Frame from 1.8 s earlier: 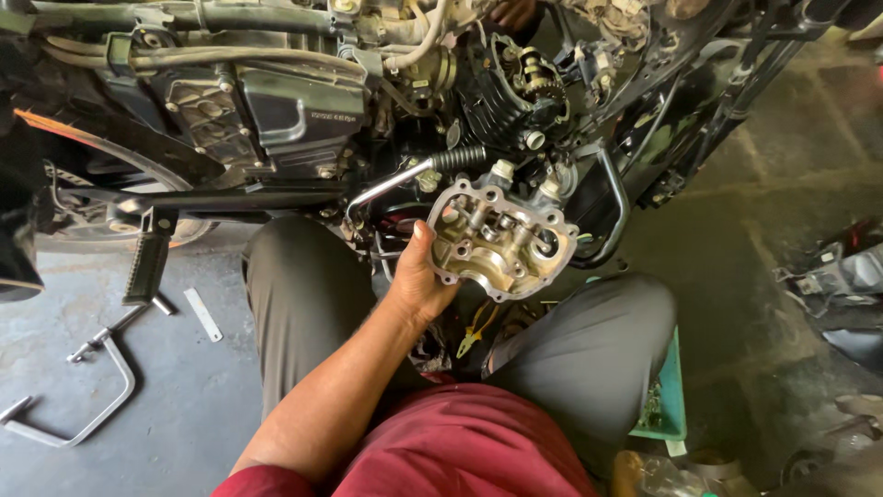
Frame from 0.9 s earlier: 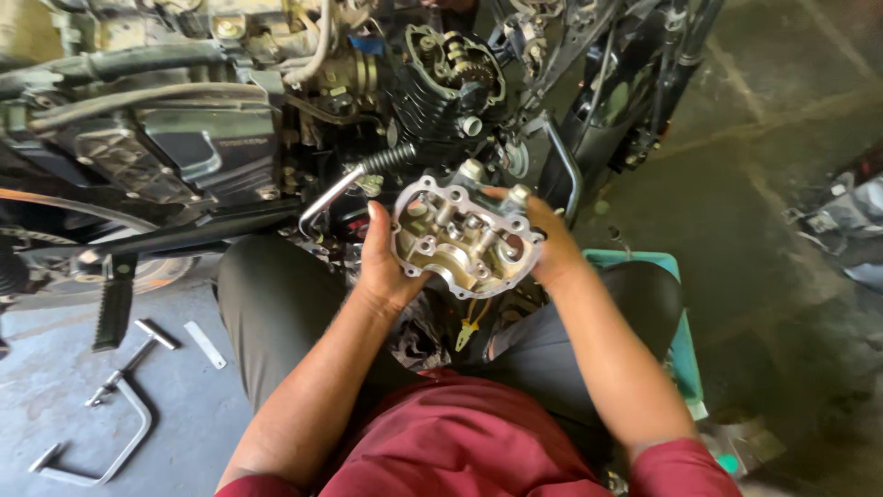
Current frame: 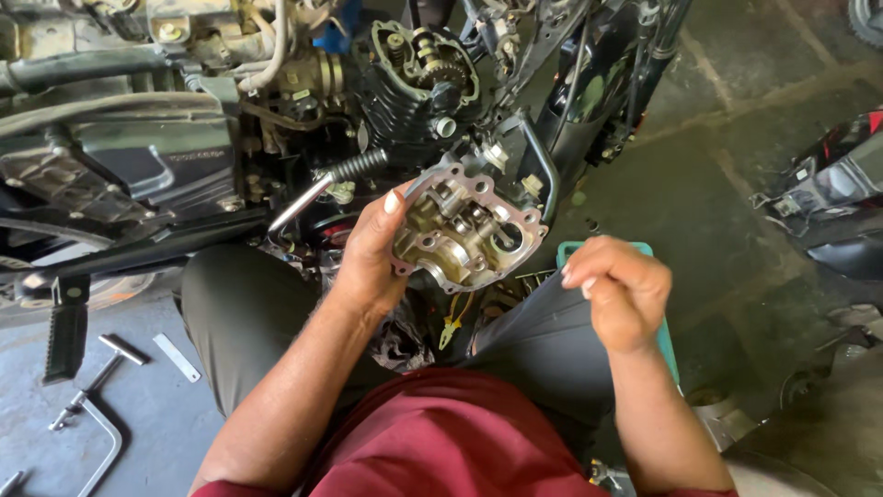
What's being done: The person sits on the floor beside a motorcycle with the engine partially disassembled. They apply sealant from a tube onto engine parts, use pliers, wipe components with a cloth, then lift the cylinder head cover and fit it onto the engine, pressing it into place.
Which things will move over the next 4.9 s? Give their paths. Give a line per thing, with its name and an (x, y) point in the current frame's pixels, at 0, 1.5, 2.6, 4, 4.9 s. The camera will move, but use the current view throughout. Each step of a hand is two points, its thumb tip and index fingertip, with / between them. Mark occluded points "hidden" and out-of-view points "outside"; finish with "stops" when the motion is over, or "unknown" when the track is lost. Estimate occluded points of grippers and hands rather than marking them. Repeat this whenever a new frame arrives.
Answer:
metal cylinder head cover: (466, 228) (449, 243) (459, 247) (449, 244) (491, 153)
left hand: (392, 199)/(443, 183) (330, 203)/(408, 187) (329, 220)/(410, 195) (459, 225)/(482, 238) (441, 185)/(426, 139)
right hand: (571, 273)/(562, 269) (473, 366)/(494, 323) (524, 301)/(509, 289) (488, 255)/(495, 219) (532, 127)/(528, 99)

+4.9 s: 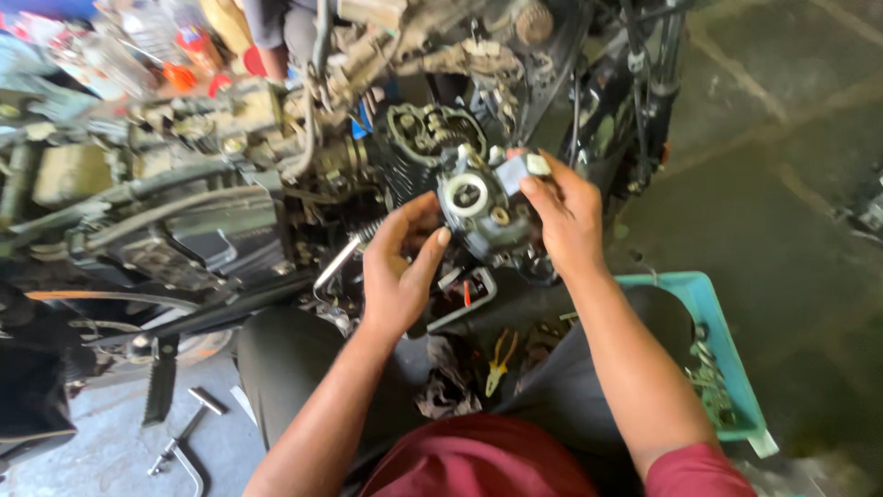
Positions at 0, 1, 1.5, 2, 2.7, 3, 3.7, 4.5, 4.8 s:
metal cylinder head cover: (490, 207) (446, 123) (446, 121) (444, 116) (445, 111) (443, 113) (442, 114) (463, 118) (506, 133)
left hand: (447, 240)/(432, 202) (450, 175)/(400, 98) (450, 168)/(401, 94) (448, 163)/(398, 87) (447, 159)/(399, 79) (451, 162)/(397, 80) (453, 167)/(393, 79) (480, 168)/(410, 80) (483, 158)/(440, 96)
right hand: (524, 181)/(520, 156) (471, 93)/(471, 76) (475, 81)/(480, 65) (471, 82)/(480, 67) (478, 83)/(490, 73) (473, 90)/(484, 76) (453, 93)/(473, 92) (488, 91)/(498, 97) (532, 110)/(535, 111)

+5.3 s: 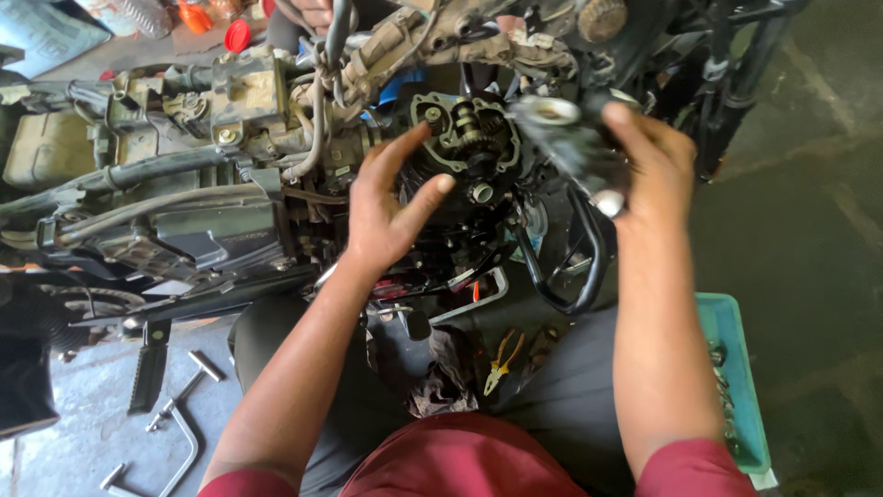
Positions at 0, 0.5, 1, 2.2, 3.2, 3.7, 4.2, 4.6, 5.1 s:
metal cylinder head cover: (577, 149) (469, 128) (447, 143) (442, 136) (444, 140) (450, 138) (453, 137) stops
left hand: (447, 186)/(416, 134) (470, 180)/(420, 92) (470, 200)/(391, 119) (478, 181)/(390, 134) (463, 194)/(396, 126) (476, 191)/(407, 131) (455, 192)/(407, 105) (462, 189)/(408, 95) (449, 189)/(408, 91)
right hand: (614, 111)/(598, 116) (485, 83)/(502, 81) (455, 95)/(453, 71) (450, 83)/(439, 73) (460, 100)/(454, 77) (468, 101)/(459, 78) (483, 111)/(482, 86) (483, 104)/(479, 86) (483, 104)/(485, 87)

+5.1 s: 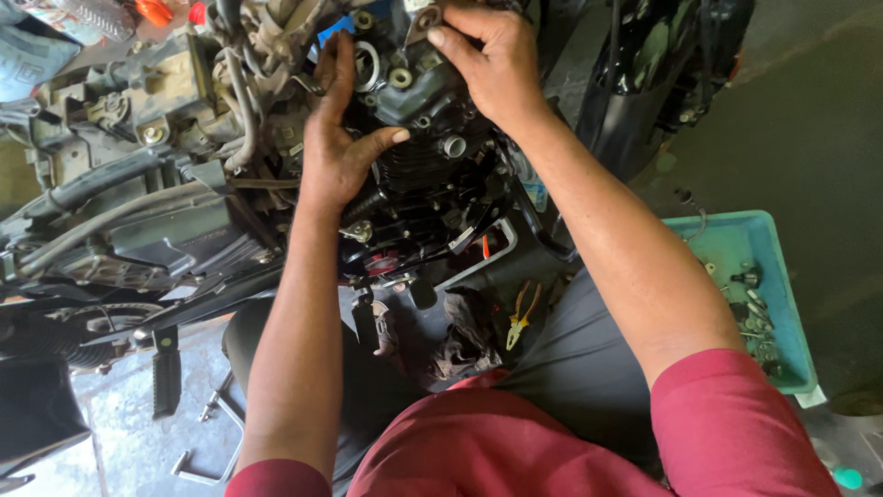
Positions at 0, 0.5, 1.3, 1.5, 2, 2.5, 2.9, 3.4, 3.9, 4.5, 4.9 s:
metal cylinder head cover: (407, 77) (408, 69) (417, 65) (415, 64) (420, 66) (421, 60) (430, 56) (431, 50) (416, 59) stops
left hand: (413, 143)/(342, 37) (409, 129)/(347, 25) (435, 113)/(363, 14) (433, 114)/(364, 12) (444, 113)/(372, 14) (434, 72)/(382, 3) (430, 49)/outside (438, 64)/outside (444, 110)/(360, 14) (440, 109)/(368, 20) (440, 106)/(369, 23)
right hand: (432, 37)/(430, 16) (437, 26)/outside (448, 36)/(450, 9) (451, 39)/(451, 10) (453, 38)/(456, 16) (440, 30)/(448, 15) (437, 21)/(443, 11) (440, 24)/(447, 6) (438, 16)/outside (440, 18)/(446, 20) (443, 21)/(440, 12)

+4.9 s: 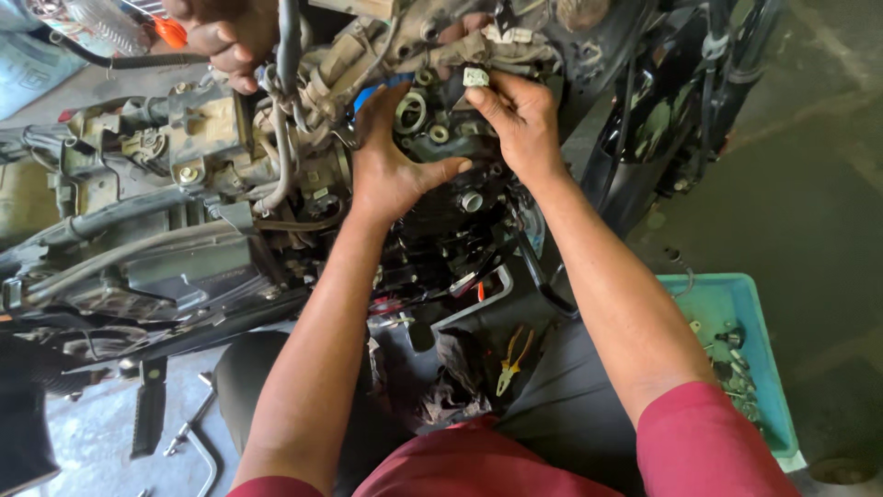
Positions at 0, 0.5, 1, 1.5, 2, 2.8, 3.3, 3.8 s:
metal cylinder head cover: (446, 128) (444, 129) (444, 128) (447, 131) (467, 140) (499, 137) (533, 266) (492, 239)
left hand: (461, 167)/(402, 87) (459, 171)/(400, 84) (456, 186)/(398, 77) (468, 177)/(396, 78) (492, 190)/(407, 101) (497, 202)/(453, 78) (549, 322)/(480, 226) (462, 261)/(410, 201)
right hand: (473, 93)/(469, 84) (472, 96)/(470, 82) (467, 96)/(467, 82) (476, 91)/(474, 74) (495, 93)/(497, 82) (547, 122)/(545, 103) (589, 239)/(559, 233) (512, 300)/(531, 177)

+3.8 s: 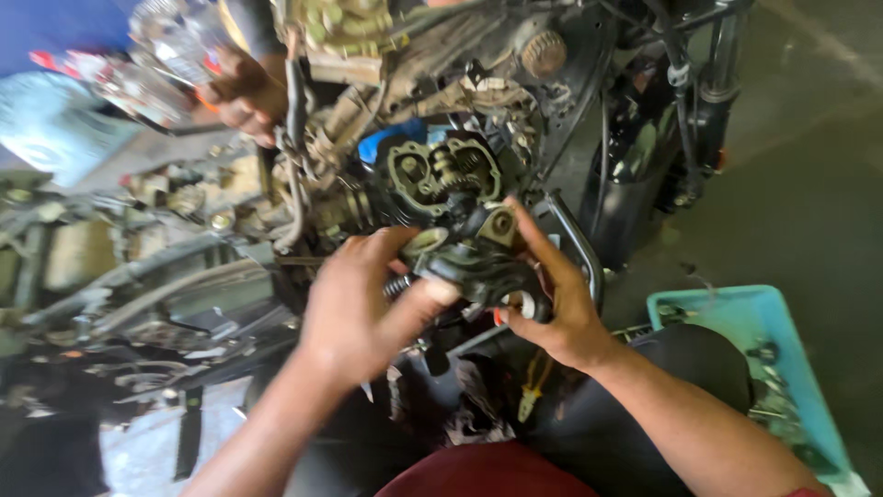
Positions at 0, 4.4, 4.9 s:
metal cylinder head cover: (476, 262) hidden (437, 159)
right hand: (497, 316)/(510, 205) (464, 303)/(463, 275) (475, 186)/(499, 139)

